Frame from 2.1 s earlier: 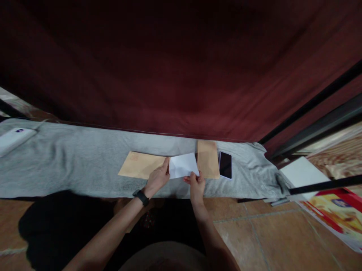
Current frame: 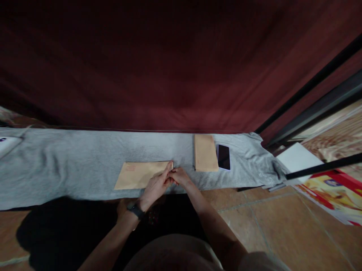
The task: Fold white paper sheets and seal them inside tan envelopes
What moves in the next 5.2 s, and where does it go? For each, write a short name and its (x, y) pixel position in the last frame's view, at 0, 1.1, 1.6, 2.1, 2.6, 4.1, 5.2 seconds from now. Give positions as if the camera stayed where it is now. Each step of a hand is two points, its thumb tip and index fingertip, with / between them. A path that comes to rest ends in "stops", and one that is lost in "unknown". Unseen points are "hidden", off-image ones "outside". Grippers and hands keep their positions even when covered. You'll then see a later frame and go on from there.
tan envelope: (144, 175) (144, 175) (143, 176) (148, 169) (154, 166) (156, 162) (156, 161)
left hand: (168, 180)/(170, 163) (164, 190)/(164, 175) (166, 190)/(166, 176) (167, 185)/(168, 171) (164, 185)/(169, 177) unknown
right hand: (168, 175)/(168, 180) (169, 176)/(168, 179) (169, 164)/(168, 163) (174, 168)/(173, 168) (177, 173)/(174, 172) (163, 179)/(162, 168) (162, 178)/(161, 168)

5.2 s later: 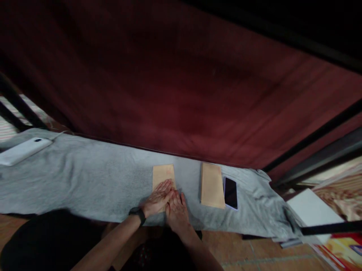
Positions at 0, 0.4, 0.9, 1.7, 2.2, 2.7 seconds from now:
left hand: (170, 193)/(173, 184) (172, 221)/(171, 203) (174, 226)/(173, 210) (174, 224)/(177, 207) (171, 226)/(171, 206) (164, 231)/(162, 208)
right hand: (167, 205)/(168, 194) (169, 203)/(168, 193) (156, 196)/(153, 188) (164, 170)/(168, 162) (165, 194)/(167, 181) (174, 205)/(175, 192)

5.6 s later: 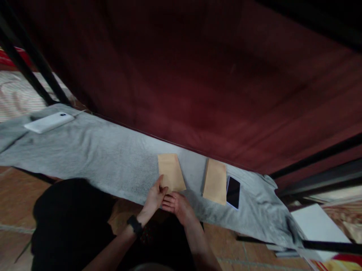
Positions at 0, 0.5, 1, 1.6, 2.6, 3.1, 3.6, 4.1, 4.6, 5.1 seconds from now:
left hand: (166, 188)/(164, 176) (170, 177)/(170, 168) (177, 169)/(181, 163) (175, 188)/(183, 181) (171, 213)/(177, 196) (166, 216)/(171, 200) (166, 214)/(175, 196) (167, 214)/(176, 197) (166, 216)/(173, 196) (160, 210)/(166, 194)
right hand: (171, 192)/(167, 196) (171, 200)/(172, 188) (171, 199)/(171, 186) (175, 199)/(176, 186) (175, 196)/(175, 185) (162, 188)/(156, 183) (166, 167)/(168, 159) (171, 176)/(173, 168) (174, 195)/(177, 182) (180, 190)/(182, 182)

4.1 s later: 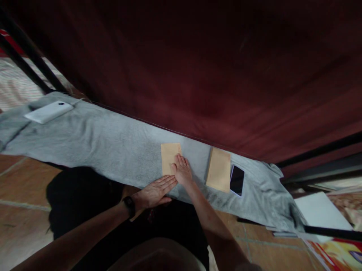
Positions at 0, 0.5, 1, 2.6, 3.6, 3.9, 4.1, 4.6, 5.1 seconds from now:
tan envelope: (172, 163) (172, 164) (173, 162) (164, 163) stops
left hand: (171, 200)/(179, 184) (170, 202)/(176, 183) (164, 196)/(169, 181) (163, 174)/(159, 165) (173, 170)/(175, 162) (173, 190)/(175, 175) (170, 196)/(174, 178) (161, 192)/(169, 183) (158, 190)/(166, 183)
right hand: (174, 165)/(176, 156) (177, 183)/(180, 170) (184, 178)/(185, 170) (168, 173)/(170, 163) (176, 177)/(177, 166) (176, 179)/(176, 167) (177, 179)/(176, 168) (172, 188)/(169, 178) (169, 187)/(168, 178)

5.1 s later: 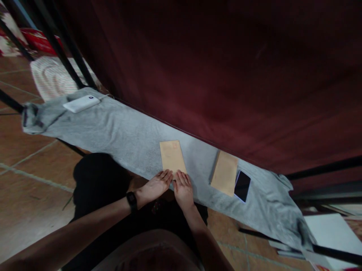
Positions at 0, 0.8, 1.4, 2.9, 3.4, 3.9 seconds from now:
tan envelope: (173, 160) (173, 160) (204, 147) (227, 170) stops
left hand: (165, 183)/(173, 178) (168, 182)/(177, 177) (182, 171)/(185, 161) (221, 162)/(222, 161) (226, 161)/(226, 161) (226, 167)/(224, 160)
right hand: (175, 182)/(175, 173) (175, 182)/(173, 173) (215, 172)/(211, 171) (236, 167)/(237, 163) (233, 157)/(235, 155) (233, 162)/(232, 159)

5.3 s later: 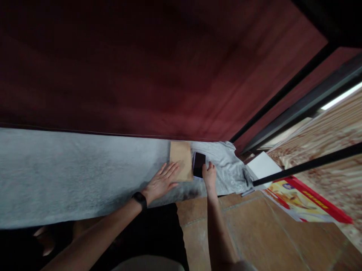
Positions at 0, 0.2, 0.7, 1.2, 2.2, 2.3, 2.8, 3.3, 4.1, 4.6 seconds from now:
smartphone in a lavender case: hidden (200, 165) (200, 165) (200, 165) (199, 166) (201, 166) (212, 169) (146, 174) (125, 171) (124, 172)
left hand: (177, 184)/(180, 169) (168, 187)/(170, 173) (171, 171)/(169, 162) (176, 169)/(175, 160) (159, 188)/(162, 174) (154, 192)/(157, 180) (145, 199)/(150, 186) (122, 180)/(135, 177) (115, 173)/(121, 172) (116, 176)/(120, 171)

